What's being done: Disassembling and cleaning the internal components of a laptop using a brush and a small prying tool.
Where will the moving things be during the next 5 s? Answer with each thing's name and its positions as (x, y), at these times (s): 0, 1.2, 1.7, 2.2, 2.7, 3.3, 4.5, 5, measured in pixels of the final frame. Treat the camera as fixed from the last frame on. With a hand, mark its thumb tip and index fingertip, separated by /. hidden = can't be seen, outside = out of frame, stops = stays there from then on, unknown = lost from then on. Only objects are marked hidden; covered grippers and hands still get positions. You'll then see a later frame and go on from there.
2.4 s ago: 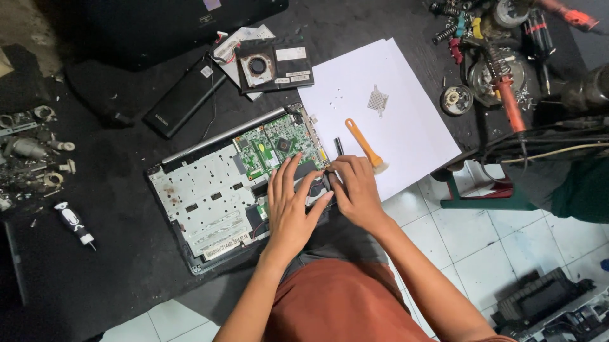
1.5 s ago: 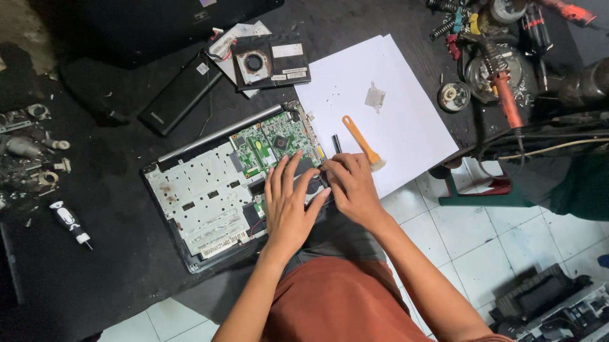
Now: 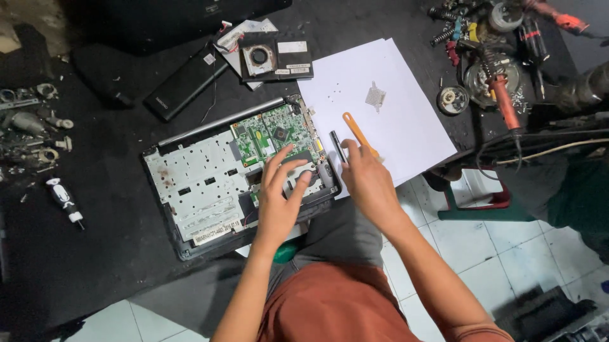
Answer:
left hand: (308, 173)/(306, 164) (236, 179)/(241, 174) stops
right hand: (345, 167)/(344, 145) (337, 153)/(356, 126) (337, 153)/(356, 126) (338, 154)/(356, 127) (331, 157)/(343, 143) (327, 161)/(338, 144) (330, 156)/(352, 134) (334, 157)/(355, 137)

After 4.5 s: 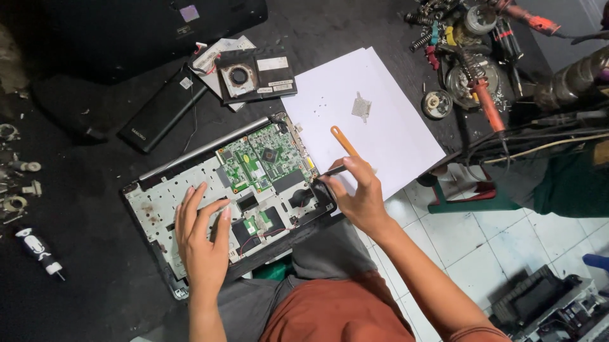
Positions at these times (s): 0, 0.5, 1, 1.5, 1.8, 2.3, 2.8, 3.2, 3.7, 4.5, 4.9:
slim black precision screwdriver: (335, 171) (338, 172) (351, 167) (391, 171) (403, 163) (423, 194) (422, 193) (347, 210) (236, 252) (229, 252) (223, 278)
tiny screw: hidden hidden (322, 173) (337, 187) (341, 178) (318, 100) hidden hidden hidden hidden hidden
left hand: (227, 212)/(231, 205) (228, 213)/(230, 203) (215, 207)/(219, 196) (330, 188)/(337, 187) (334, 171)/(338, 172) (317, 100)/(308, 99) (307, 92)/(308, 92) (249, 208)/(249, 177) (220, 268)/(162, 242) (216, 271)/(157, 248) (213, 271)/(159, 244)
right hand: (323, 179)/(345, 160) (327, 179)/(349, 162) (333, 176)/(373, 152) (365, 180)/(443, 148) (381, 169)/(462, 143) (402, 201)/(457, 179) (399, 200)/(455, 178) (332, 224)/(370, 190) (234, 257)/(230, 227) (226, 259)/(225, 229) (217, 289)/(212, 278)

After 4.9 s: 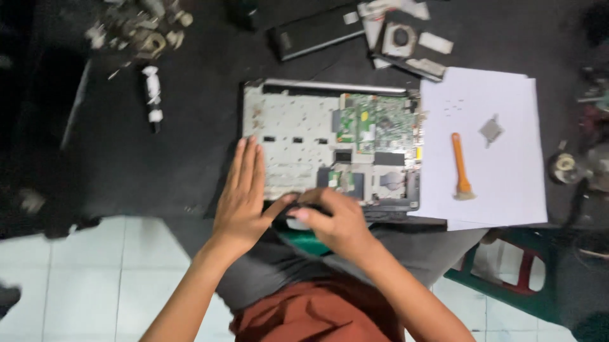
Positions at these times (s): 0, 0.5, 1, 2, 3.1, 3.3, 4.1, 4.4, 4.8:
slim black precision screwdriver: (303, 209) (310, 204) (330, 190) (310, 195) (307, 201) (306, 201) (480, 195) (590, 231) (552, 258)
tiny screw: hidden hidden hidden hidden hidden hidden (391, 203) (466, 179) hidden
left hand: (292, 198)/(262, 147) (295, 197)/(267, 141) (294, 194)/(267, 141) (293, 196)/(262, 142) (293, 198)/(261, 143) (293, 198)/(260, 143) (386, 205)/(384, 206) (461, 178)/(459, 174) (467, 133)/(469, 112)
right hand: (292, 215)/(293, 203) (295, 224)/(297, 196) (317, 210)/(309, 204) (306, 206)/(322, 198) (305, 205)/(316, 207) (297, 213)/(320, 206) (438, 206)/(524, 194) (526, 231)/outside (509, 258)/(571, 265)

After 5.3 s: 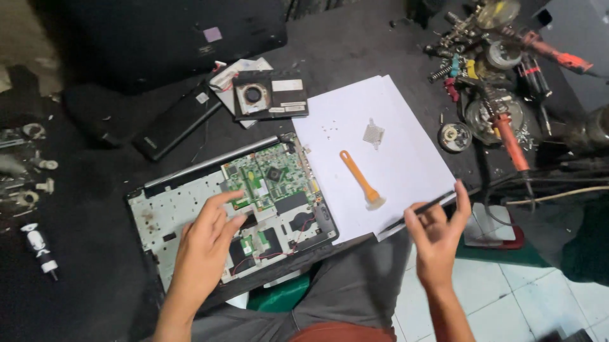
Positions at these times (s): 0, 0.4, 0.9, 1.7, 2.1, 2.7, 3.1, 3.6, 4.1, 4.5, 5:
slim black precision screwdriver: (420, 211) (383, 174) (377, 174) stops
long black laptop speaker: hidden (192, 296) (192, 296) (192, 296) (192, 296) (169, 300) (175, 304) (158, 299) (148, 269) (160, 268) (236, 236)
black L-shaped laptop speaker with wire: (324, 221) (324, 221) (324, 221) (324, 221) (324, 221) (324, 219) (327, 214) (338, 244) (303, 229) (305, 208) (298, 205)
left hand: (241, 217)/(245, 198) (227, 296)/(228, 278) outside/(267, 330) (245, 329)/(270, 309) (265, 326)/(289, 314) (180, 301)/(176, 283) (192, 307)/(189, 288) (173, 293)/(172, 284) (158, 280)/(141, 299) (166, 282)/(148, 267) (223, 231)/(224, 229)
right hand: (410, 215)/(459, 184) (374, 178)/(395, 143) (271, 328)/(266, 330) (292, 318)/(248, 319) (259, 317)/(251, 315) (311, 225)/(328, 219) (317, 222)/(329, 220) (332, 243)/(336, 233) (293, 245)/(305, 230) (295, 218)/(309, 205) (362, 180)/(374, 184)

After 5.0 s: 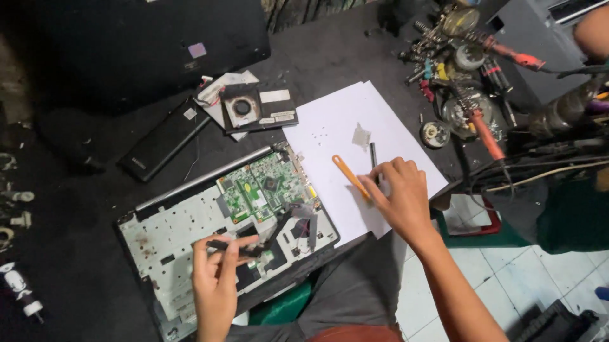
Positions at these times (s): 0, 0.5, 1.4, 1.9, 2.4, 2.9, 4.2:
orange-handled brush: (353, 179) (353, 193) (294, 213) (264, 250) (248, 244) (294, 240) (281, 250)
long black laptop speaker: (245, 248) (236, 253) (239, 255) (225, 252) (205, 251) (225, 254) (221, 275)
left hand: (232, 244)/(232, 243) (241, 252)/(238, 251) (242, 253)/(238, 252) (226, 249)/(229, 244) (228, 265)/(212, 223) (237, 257)/(228, 251) (234, 301)/(220, 290)
right hand: (361, 180)/(372, 184) (348, 196)/(349, 197) (291, 215)/(292, 217) (257, 253)/(264, 258) (240, 247)/(241, 254) (288, 235)/(277, 231) (275, 240)/(277, 254)

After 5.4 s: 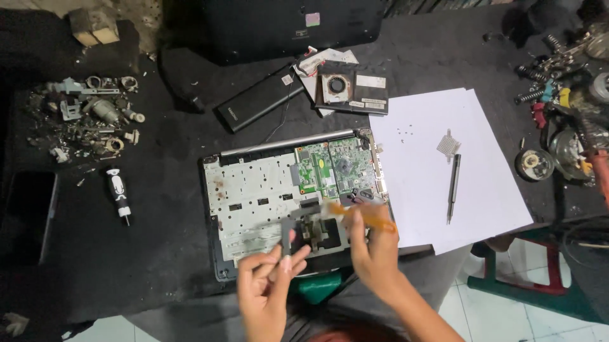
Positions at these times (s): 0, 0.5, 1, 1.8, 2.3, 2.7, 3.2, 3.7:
orange-handled brush: (360, 217) (330, 241) (327, 249) (345, 224) (358, 209) (362, 211) (365, 235) (326, 260)
long black laptop speaker: (287, 237) (298, 254) (293, 250) (287, 236) (296, 241) (299, 247) (295, 238) (287, 236)
left hand: (288, 265)/(278, 265) (295, 256)/(289, 227) (286, 254)/(288, 224) (288, 257)/(275, 226) (290, 264)/(289, 234) (284, 262)/(287, 235) (279, 239)/(284, 249) (280, 242)/(282, 224)
right hand: (356, 214)/(351, 216) (324, 240)/(326, 247) (326, 248)/(320, 254) (342, 223)/(338, 224) (336, 225)/(345, 225) (347, 223)/(351, 227) (366, 240)/(343, 228) (321, 263)/(306, 258)

